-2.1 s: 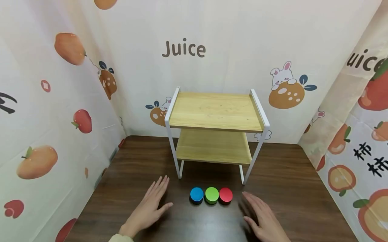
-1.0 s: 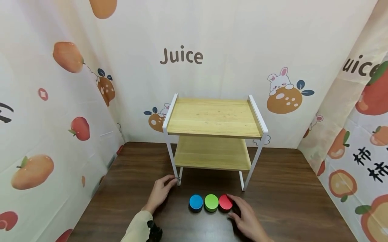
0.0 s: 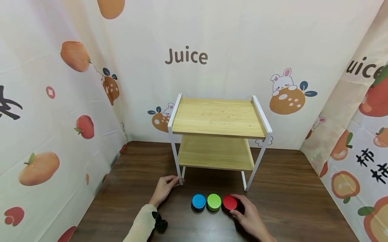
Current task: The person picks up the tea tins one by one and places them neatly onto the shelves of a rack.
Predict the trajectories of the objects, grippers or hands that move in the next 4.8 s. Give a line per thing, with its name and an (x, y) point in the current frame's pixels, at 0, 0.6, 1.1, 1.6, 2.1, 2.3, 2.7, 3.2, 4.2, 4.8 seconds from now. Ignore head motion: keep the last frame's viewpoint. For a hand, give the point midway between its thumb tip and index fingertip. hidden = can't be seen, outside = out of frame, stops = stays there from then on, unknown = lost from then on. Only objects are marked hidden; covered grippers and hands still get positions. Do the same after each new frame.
red round tea tin: (230, 203) (231, 202) (231, 201) (230, 198) (228, 196) (227, 195) (225, 192) (222, 190) (214, 184) (211, 182)
right hand: (231, 205) (232, 203) (232, 203) (231, 200) (230, 197) (229, 196) (227, 193) (223, 191) (216, 185) (212, 183)

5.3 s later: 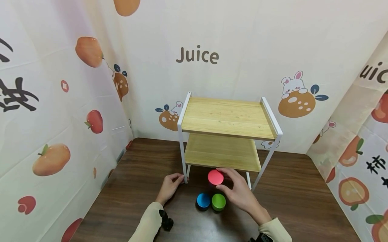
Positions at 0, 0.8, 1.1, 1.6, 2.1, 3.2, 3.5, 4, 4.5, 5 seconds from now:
red round tea tin: (216, 178) (213, 177) (212, 178) (211, 177) (209, 175) (205, 165) (204, 164) (200, 160) (198, 157) (196, 154)
right hand: (217, 180) (214, 179) (214, 180) (212, 179) (211, 175) (206, 166) (205, 164) (202, 161) (199, 157) (196, 154)

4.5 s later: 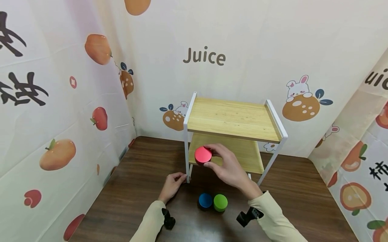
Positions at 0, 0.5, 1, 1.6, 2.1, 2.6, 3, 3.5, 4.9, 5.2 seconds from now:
red round tea tin: (203, 157) (201, 154) (199, 149) (198, 147) (197, 143) (196, 141) (196, 140) (197, 133) (199, 120) (199, 119)
right hand: (203, 156) (201, 154) (200, 149) (198, 147) (197, 143) (197, 141) (197, 139) (198, 132) (200, 118) (200, 118)

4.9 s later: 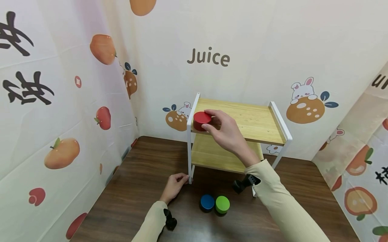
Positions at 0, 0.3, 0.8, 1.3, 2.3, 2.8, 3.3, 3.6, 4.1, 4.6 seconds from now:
right hand: (203, 119) (203, 118) (203, 118) (204, 118) (220, 140) (222, 179) (223, 200) (223, 204) stops

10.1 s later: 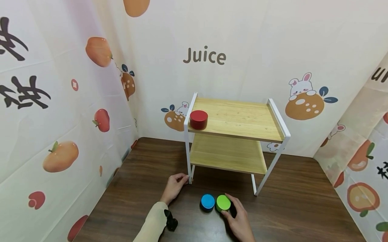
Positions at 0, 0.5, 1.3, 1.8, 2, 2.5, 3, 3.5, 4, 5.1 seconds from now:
green round tea tin: (223, 203) (223, 202) (223, 198) (223, 197) (223, 195) (222, 190) (223, 185) (223, 181) (222, 176) (221, 162)
right hand: (224, 204) (223, 203) (223, 199) (224, 197) (224, 196) (222, 191) (223, 185) (223, 181) (223, 177) (221, 163)

